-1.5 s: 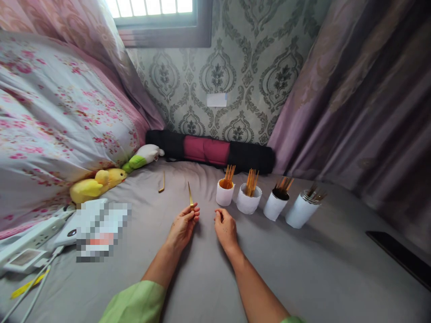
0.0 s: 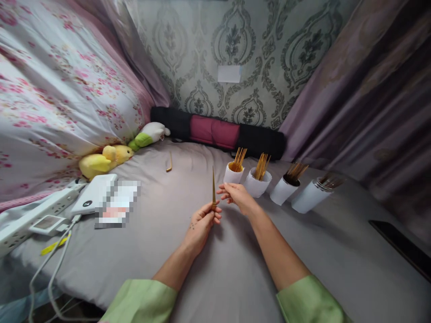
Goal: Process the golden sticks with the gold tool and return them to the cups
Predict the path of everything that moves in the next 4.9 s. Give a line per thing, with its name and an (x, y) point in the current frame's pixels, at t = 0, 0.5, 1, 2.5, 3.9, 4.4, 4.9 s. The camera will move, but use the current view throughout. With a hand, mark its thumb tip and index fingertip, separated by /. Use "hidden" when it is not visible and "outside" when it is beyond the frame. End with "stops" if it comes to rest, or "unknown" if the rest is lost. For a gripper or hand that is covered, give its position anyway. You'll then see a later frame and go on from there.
flat tapered golden stick: (213, 190) (219, 192) (219, 193) (219, 191) (227, 191) (233, 192) (235, 192)
left hand: (217, 212)/(220, 202) (221, 215)/(225, 206) (223, 214)/(227, 209) (221, 216)/(223, 209) (222, 220)/(223, 208) (225, 221)/(225, 209) (225, 221)/(226, 211)
right hand: (224, 183)/(219, 188) (219, 180)/(217, 186) (215, 183)/(215, 188) (217, 190)/(212, 187) (228, 182)/(226, 175) (239, 175)/(244, 164) (242, 175)/(245, 169)

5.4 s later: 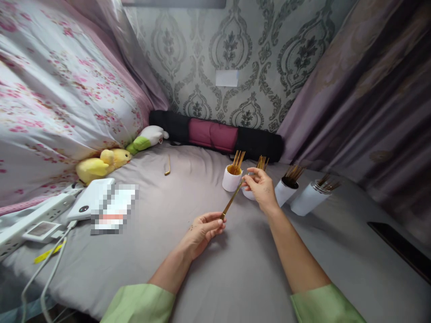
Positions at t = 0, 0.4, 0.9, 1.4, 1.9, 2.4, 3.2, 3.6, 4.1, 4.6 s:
flat tapered golden stick: (234, 195) (245, 178) (258, 156) (253, 156) (249, 159) (244, 162) stops
left hand: (223, 222)/(223, 216) (218, 216)/(219, 212) (213, 212)/(215, 210) stops
right hand: (245, 175)/(247, 170) (261, 158)/(265, 154) (279, 140)/(284, 135) (265, 143)/(268, 137) (258, 147)/(259, 142) (251, 152)/(251, 147) (246, 157)/(246, 153) stops

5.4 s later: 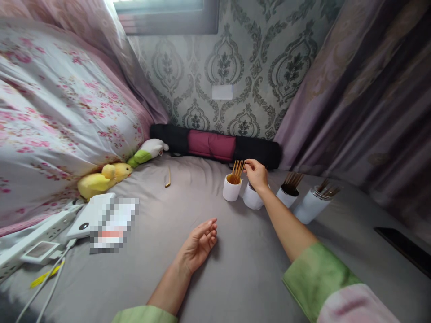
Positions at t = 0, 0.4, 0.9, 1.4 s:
right hand: (246, 165)/(244, 162) (249, 166)/(246, 162) (255, 170)/(251, 168) (256, 186)/(251, 184)

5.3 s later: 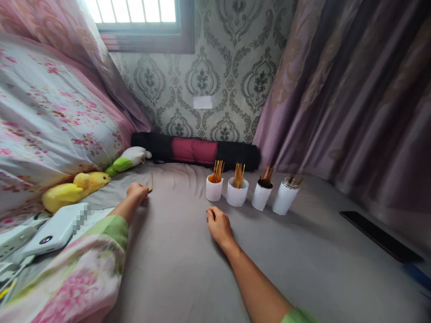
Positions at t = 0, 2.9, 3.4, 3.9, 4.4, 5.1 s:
flat tapered golden stick: (152, 183) (153, 180) (153, 180) (154, 180) (156, 182) (166, 185)
left hand: (150, 187)/(147, 189) (152, 189)/(150, 189) (151, 188)/(151, 187) (156, 188)/(154, 184) (161, 190)/(160, 186) (170, 199)/(171, 192)

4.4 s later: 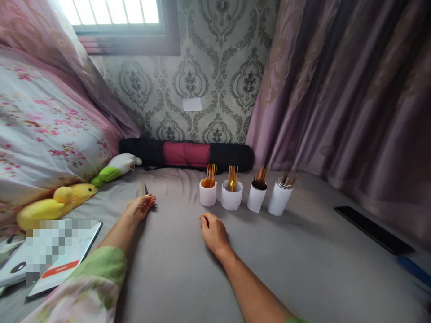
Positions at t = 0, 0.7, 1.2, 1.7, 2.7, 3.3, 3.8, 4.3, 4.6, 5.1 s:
flat tapered golden stick: (145, 190) (157, 193) (168, 202) (176, 207) (190, 211) (195, 218) (197, 218) (200, 213) (199, 217) (199, 219)
left hand: (152, 199)/(151, 195) (162, 208)/(163, 201) (175, 222)/(175, 211) (181, 233)/(182, 222) (180, 237)/(188, 227) (179, 241)/(189, 230) (181, 239)/(189, 230) (187, 237)/(188, 229) (189, 239)/(190, 231) (190, 243)/(192, 234)
right hand: (204, 218)/(200, 220) (204, 218)/(199, 220) (204, 217)/(200, 216) (204, 216)/(200, 215) (198, 212)/(195, 212) (200, 210)/(195, 212) (197, 214)/(195, 213) stops

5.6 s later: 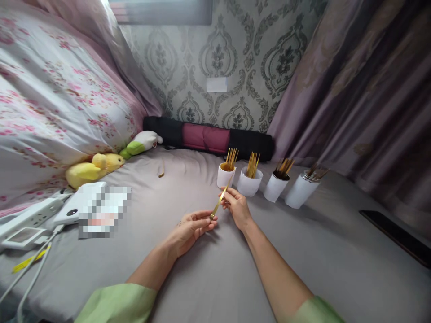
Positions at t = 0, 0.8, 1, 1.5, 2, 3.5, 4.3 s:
flat tapered golden stick: (222, 196) (226, 200) (226, 199) (227, 200) (228, 197) (248, 156) (241, 152)
left hand: (212, 221)/(213, 213) (213, 224)/(214, 216) (213, 224)/(214, 215) (212, 223)/(212, 214) (212, 222)/(212, 215) (198, 203)/(200, 201) (198, 202)/(200, 200)
right hand: (225, 192)/(221, 188) (235, 186)/(241, 176) (235, 186)/(240, 177) (240, 183)/(244, 178) (241, 181)/(246, 177) (265, 139)/(271, 135) (251, 138)/(253, 133)

